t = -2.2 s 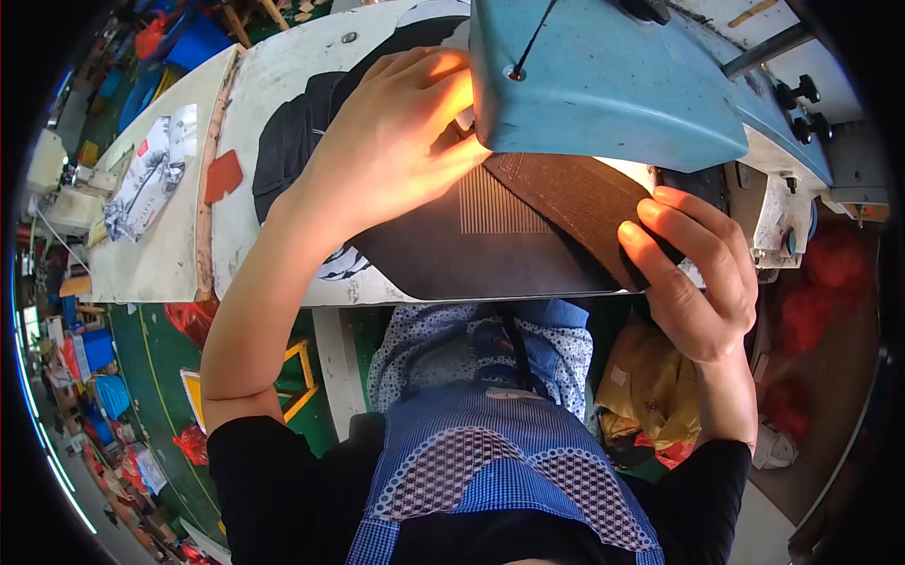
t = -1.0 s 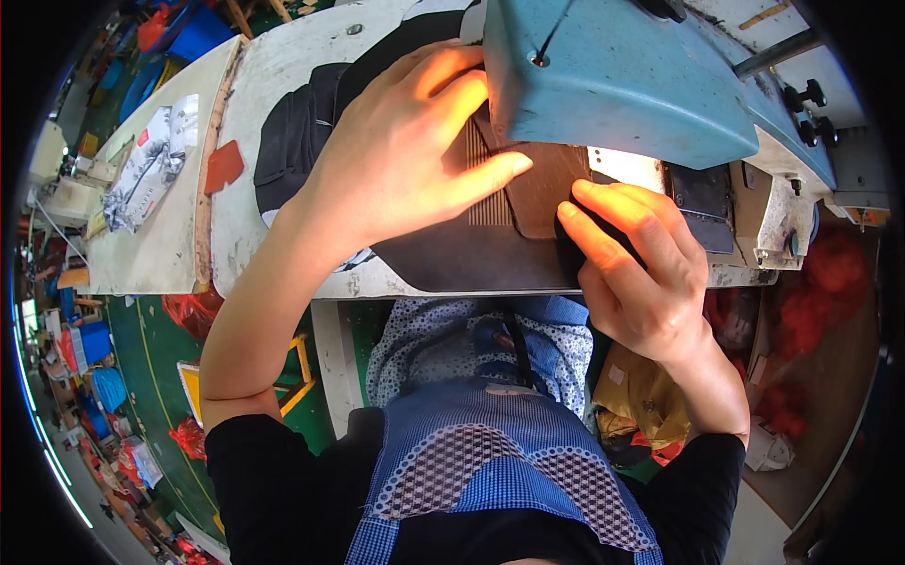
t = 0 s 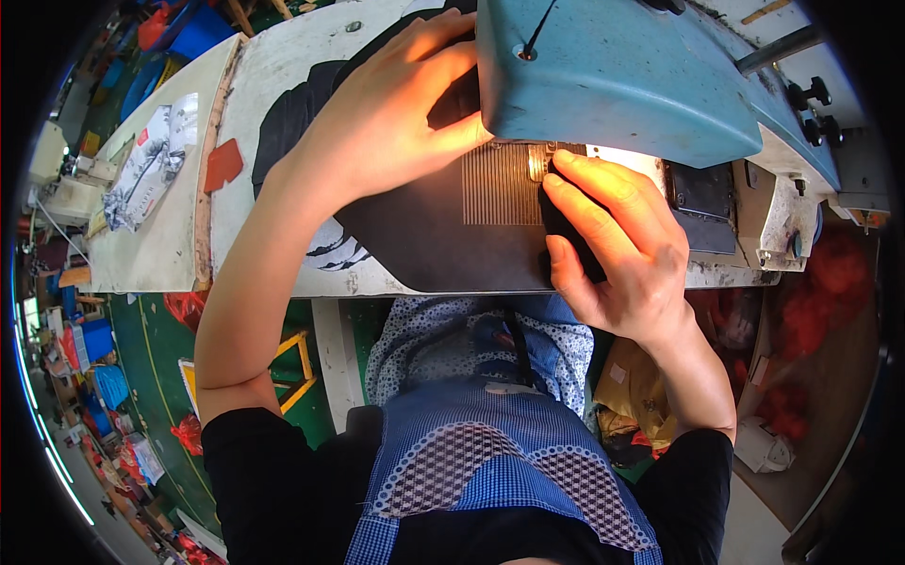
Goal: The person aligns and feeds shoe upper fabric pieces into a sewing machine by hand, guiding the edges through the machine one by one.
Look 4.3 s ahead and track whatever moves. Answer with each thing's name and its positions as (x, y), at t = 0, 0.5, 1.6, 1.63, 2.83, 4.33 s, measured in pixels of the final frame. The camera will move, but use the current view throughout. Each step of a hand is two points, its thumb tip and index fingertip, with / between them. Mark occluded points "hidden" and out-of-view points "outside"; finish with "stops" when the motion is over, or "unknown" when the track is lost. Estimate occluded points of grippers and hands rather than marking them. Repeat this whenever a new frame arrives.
black and white shoe upper: (460, 99) (432, 54) (432, 54) (432, 54) hidden hidden
black and white shoe upper: (287, 130) (287, 130) (404, 560) (428, 547) (633, 341) (643, 263)
left hand: (481, 127)/(477, 92) (282, 96)/(245, 80) (334, 416)/(200, 264) (365, 385)/(296, 275) (473, 235)/(549, 177) (531, 221)/(524, 153)
right hand: (565, 236)/(555, 178) (587, 307)/(579, 283) (596, 455)/(501, 348) (595, 444)/(551, 367) (693, 287)/(674, 256) (703, 296)/(688, 265)

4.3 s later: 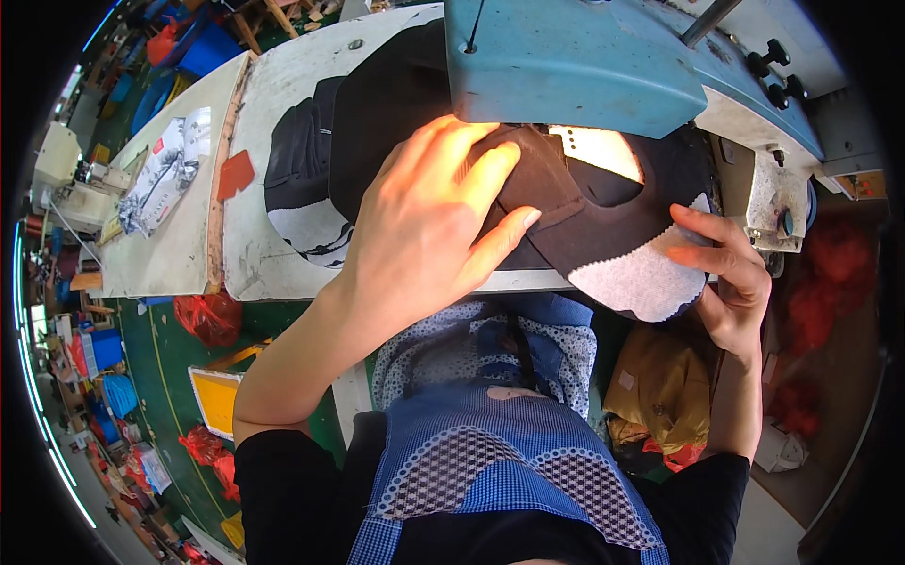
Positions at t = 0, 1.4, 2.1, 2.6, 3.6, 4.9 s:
black and white shoe upper: (615, 233) (580, 174) (579, 171) (566, 173) (560, 173) (546, 169)
left hand: (518, 212)/(507, 149) (483, 155)/(483, 137) (478, 147)/(474, 128) (490, 151)/(467, 125) (480, 148)/(466, 112) (486, 151)/(471, 135)
right hand: (695, 281)/(675, 249) (648, 247)/(633, 200) (638, 241)/(628, 195) (613, 257)/(599, 203) (651, 204)/(634, 164) (677, 193)/(665, 169)

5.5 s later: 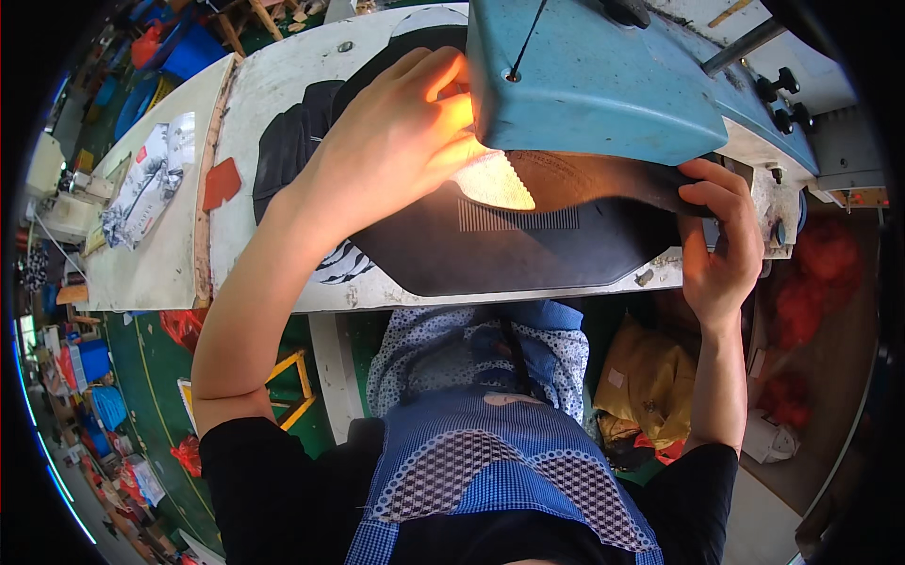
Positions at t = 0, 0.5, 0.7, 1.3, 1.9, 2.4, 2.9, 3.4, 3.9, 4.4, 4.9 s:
black and white shoe upper: (544, 177) (542, 178) (550, 181) (553, 185) (549, 190) (533, 192) (521, 188) (506, 166) (486, 147) (447, 59) (457, 59)
black and white shoe upper: (288, 148) (288, 148) (288, 148) (288, 148) (288, 148) (288, 148) (288, 148) (288, 148) (288, 148) (288, 148) (293, 180)
left hand: (479, 150)/(479, 110) (486, 156)/(477, 129) (467, 139)/(457, 119) (478, 141)/(469, 113) (479, 143)/(475, 108) (470, 132)/(466, 97) (489, 167)/(466, 119) (495, 176)/(486, 108) (489, 166)/(478, 112) (411, 75)/(401, 28) (271, 173)/(241, 171)
right hand: (690, 210)/(685, 185) (688, 229)/(675, 186) (680, 231)/(668, 197) (645, 246)/(641, 212) (620, 267)/(606, 222) (603, 267)/(581, 223) (579, 246)/(560, 210) (568, 246)/(546, 199) (548, 243)/(534, 189) (566, 240)/(560, 197) (523, 342)/(502, 326)

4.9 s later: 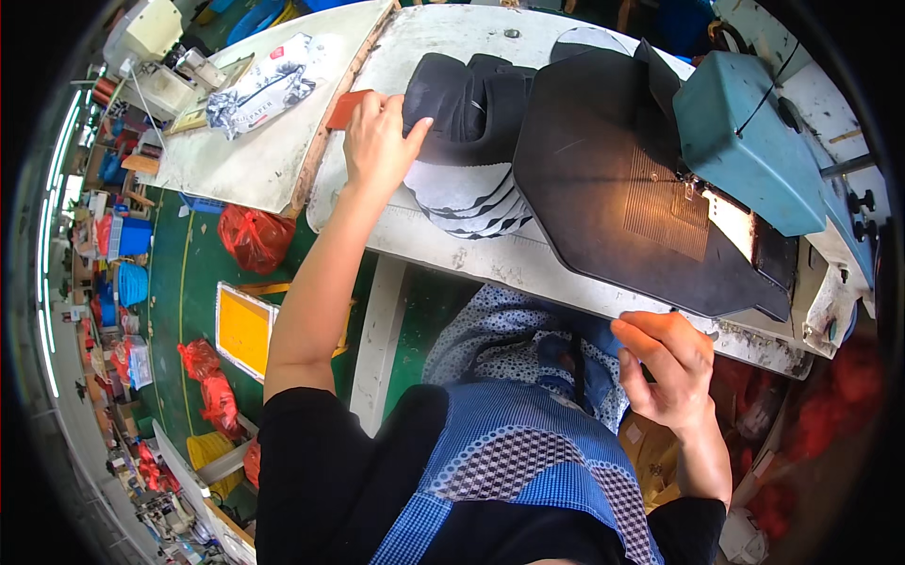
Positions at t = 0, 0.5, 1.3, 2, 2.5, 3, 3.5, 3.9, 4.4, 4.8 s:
black and white shoe upper: (460, 127) (540, 269) (695, 356) (714, 349) (711, 347) (718, 344) (710, 339) (699, 330) (713, 322) (718, 303)
left hand: (428, 114)/(397, 101) (545, 365)/(616, 259) (605, 245)/(677, 228) (628, 254)/(684, 229) (629, 246)/(692, 228) (628, 242)/(691, 216) (630, 246)/(680, 221) (618, 242)/(682, 223) (658, 277)/(677, 225) (661, 250)/(674, 201)
right hand: (627, 346)/(623, 323) (653, 392)/(605, 305) (740, 350)/(761, 310) (754, 324)/(770, 286) (755, 322)/(770, 285) (762, 319)/(777, 283) (759, 314)/(774, 279) (758, 355)/(764, 313) (767, 352)/(755, 315) (767, 343)/(757, 308)

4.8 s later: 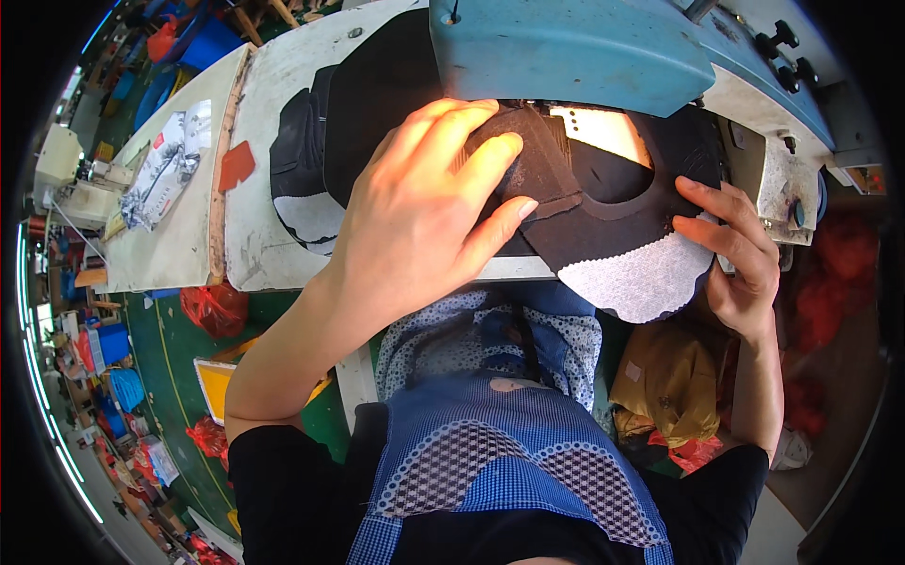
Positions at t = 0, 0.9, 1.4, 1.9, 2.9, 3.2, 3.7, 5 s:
black and white shoe upper: (611, 237) (591, 174) (573, 153) (567, 147) (560, 152) (550, 153) (548, 156) (534, 143)
left hand: (517, 201)/(510, 140) (497, 150)/(486, 100) (485, 134)/(477, 113) (486, 131)/(476, 110) (478, 117)/(465, 100) (478, 125)/(459, 97) (469, 114)/(465, 90) (465, 119)/(469, 80)
right hand: (715, 257)/(683, 222) (690, 221)/(661, 179) (672, 211)/(648, 168) (675, 221)/(649, 169) (652, 237)/(632, 177) (636, 244)/(613, 186) (676, 178)/(665, 149) (693, 192)/(682, 159)

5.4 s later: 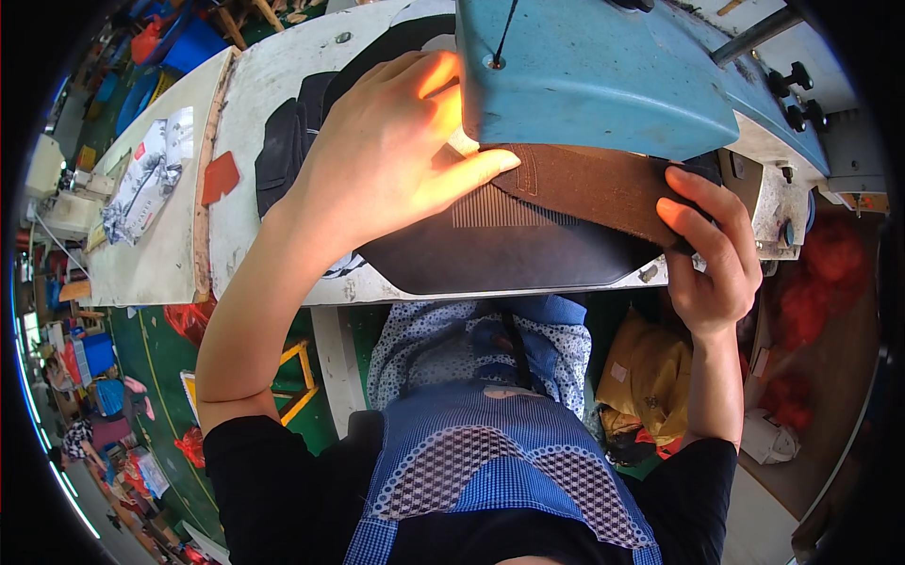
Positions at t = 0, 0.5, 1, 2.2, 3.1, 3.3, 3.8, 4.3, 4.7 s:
black and white shoe upper: (552, 178) (549, 182) (535, 187) (488, 152) (415, 53) (415, 53) (415, 53) hidden hidden
black and white shoe upper: (286, 145) (286, 145) (286, 145) (286, 145) (286, 145) (263, 194) (160, 292) (469, 407) (567, 367)
left hand: (485, 157)/(468, 117) (461, 132)/(454, 109) (476, 132)/(463, 108) (499, 166)/(467, 120) (286, 143)/(247, 139) (293, 169)/(261, 165) (247, 168)/(226, 171) (407, 381)/(428, 280) (437, 303)/(516, 239)
right hand: (675, 232)/(667, 199) (638, 243)/(631, 222) (607, 266)/(593, 231) (556, 239)/(540, 197) (584, 308)/(576, 283) (550, 333)/(538, 314) (498, 367)/(484, 347) (609, 474)/(579, 397) (655, 323)/(672, 263)

